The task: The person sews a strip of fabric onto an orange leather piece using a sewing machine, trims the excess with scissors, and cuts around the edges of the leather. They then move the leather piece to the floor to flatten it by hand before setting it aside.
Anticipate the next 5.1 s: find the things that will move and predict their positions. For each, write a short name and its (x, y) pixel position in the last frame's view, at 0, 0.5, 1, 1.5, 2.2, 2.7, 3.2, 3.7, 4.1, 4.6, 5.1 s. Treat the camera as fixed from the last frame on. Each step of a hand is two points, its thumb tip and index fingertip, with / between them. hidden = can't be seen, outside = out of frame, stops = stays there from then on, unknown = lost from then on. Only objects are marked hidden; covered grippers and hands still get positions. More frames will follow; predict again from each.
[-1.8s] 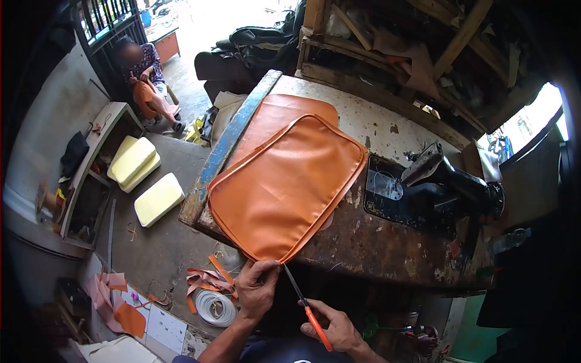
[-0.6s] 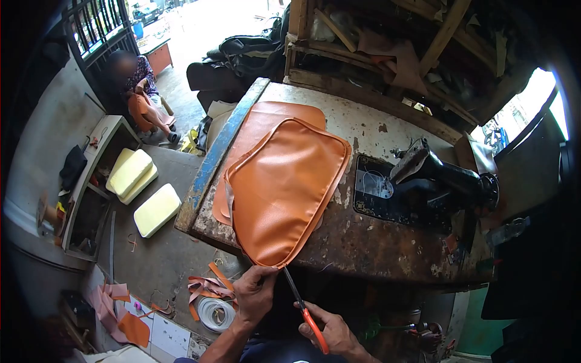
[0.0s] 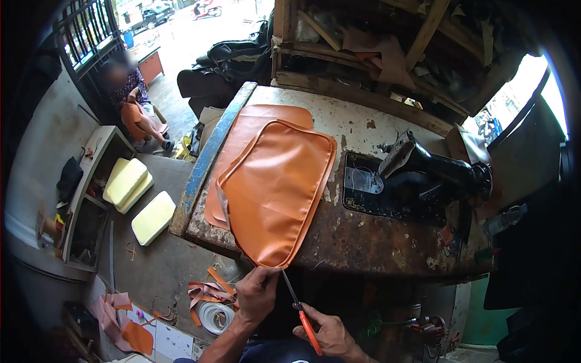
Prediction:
orange leather cover with sewn edging: (275, 191) (274, 192) (278, 191) (280, 194) (284, 193) (290, 195) (281, 193) (278, 232) (274, 324) (217, 357) (143, 235)
orange-handled scissors: (300, 311) (312, 307) (309, 310) (309, 312) (318, 311) (316, 312) (359, 288) (409, 226) stops
left hand: (276, 271)/(276, 269) (284, 272)/(279, 265) (287, 270)/(290, 267) (295, 273)/(296, 269) (294, 269)/(291, 263) (306, 274)/(304, 268) (282, 265)/(276, 258) (249, 298)/(243, 292) (244, 354)/(234, 352) (176, 298)/(170, 293) (70, 229)/(74, 224)
right hand: (290, 332)/(301, 305) (305, 327)/(306, 302) (304, 330)/(305, 307) (303, 332)/(305, 310) (318, 328)/(313, 308) (308, 332)/(313, 310) (367, 310)/(374, 284) (285, 297)/(286, 279) (263, 351)/(259, 344) outside (411, 339)/(406, 336)

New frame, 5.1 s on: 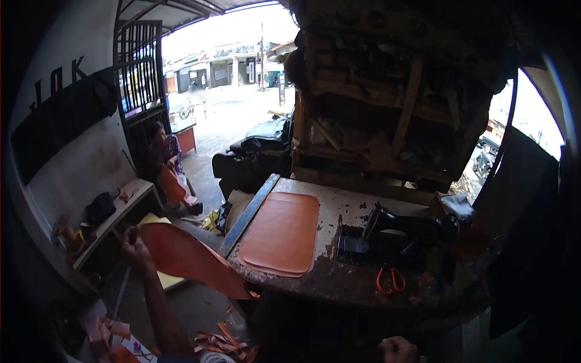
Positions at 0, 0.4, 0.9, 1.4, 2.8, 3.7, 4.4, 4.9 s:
orange leather cover with sewn edging: (191, 259) (293, 309) (328, 312) (319, 326) (313, 292) (342, 318) (327, 305) (315, 348)
left hand: (132, 233)/(135, 232) (284, 286)/(282, 273) (291, 302)/(282, 299) (301, 305)/(298, 285) (238, 236)/(233, 224) (306, 279)/(303, 262) (286, 277)/(287, 269) (288, 355)/(295, 338)
right hand: (388, 339)/(385, 340) (292, 286)/(297, 261) (350, 278)/(348, 271) (323, 299)/(321, 288) (376, 301)/(376, 293) (357, 308)/(358, 303) (371, 294)/(370, 290) (329, 347)/(330, 336)

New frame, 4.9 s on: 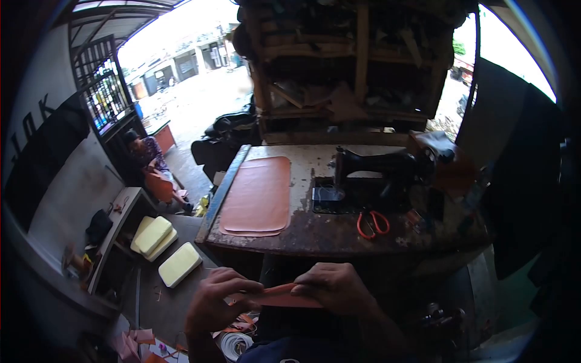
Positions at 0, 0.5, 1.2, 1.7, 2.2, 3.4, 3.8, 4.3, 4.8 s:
orange leather cover with sewn edging: (281, 297) (232, 338) (185, 284) (109, 269) (110, 223) (176, 264) stops
orange-handled scissors: (370, 216) (370, 216) (370, 216) (265, 225) (175, 228) (219, 251) stops
left hand: (258, 307)/(259, 288) (222, 335)/(215, 328) (164, 285)/(161, 282) (110, 277)/(108, 274) (107, 227)/(107, 228) (158, 270)/(159, 272) stops
right hand: (295, 294)/(295, 283) (240, 338)/(233, 329) (378, 216)/(380, 208) (263, 213)/(281, 208) (171, 227)/(177, 229) (183, 243)/(186, 245) (184, 242)/(186, 242) stops

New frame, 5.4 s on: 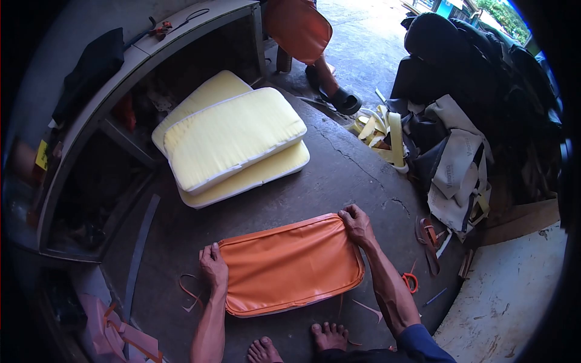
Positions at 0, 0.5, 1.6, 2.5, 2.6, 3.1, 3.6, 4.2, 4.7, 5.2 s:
left hand: (214, 245)/(216, 251) (332, 237)/(332, 216) (349, 251)/(342, 215) (269, 273)/(255, 254) (238, 292)/(220, 284) (234, 305)/(236, 313) (233, 307)/(235, 311) (250, 258)/(239, 238) (251, 260)/(235, 237) (258, 263)/(242, 239)
right hand: (341, 211)/(342, 213) (343, 210)/(345, 214) (363, 269)/(362, 274) (362, 272)/(363, 270) (363, 272)/(363, 269) (364, 270)/(362, 272) (363, 271)/(363, 272) (292, 245)/(295, 223) (308, 233)/(318, 210) (304, 244)/(312, 220)

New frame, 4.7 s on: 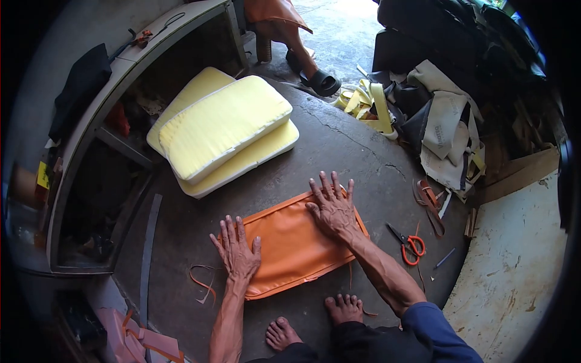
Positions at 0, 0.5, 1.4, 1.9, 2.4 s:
orange leather cover with sewn edging: (290, 243) (292, 239) (287, 245) (267, 269) (271, 260)
left hand: (256, 239)/(238, 218) (263, 241)/(244, 220) (256, 274)/(243, 252) (249, 343)/(234, 336) (180, 339)/(166, 342)
right hand: (307, 204)/(313, 181) (305, 215)/(309, 192) (322, 245)/(322, 222) (259, 257)/(254, 239) (267, 313)/(259, 305)

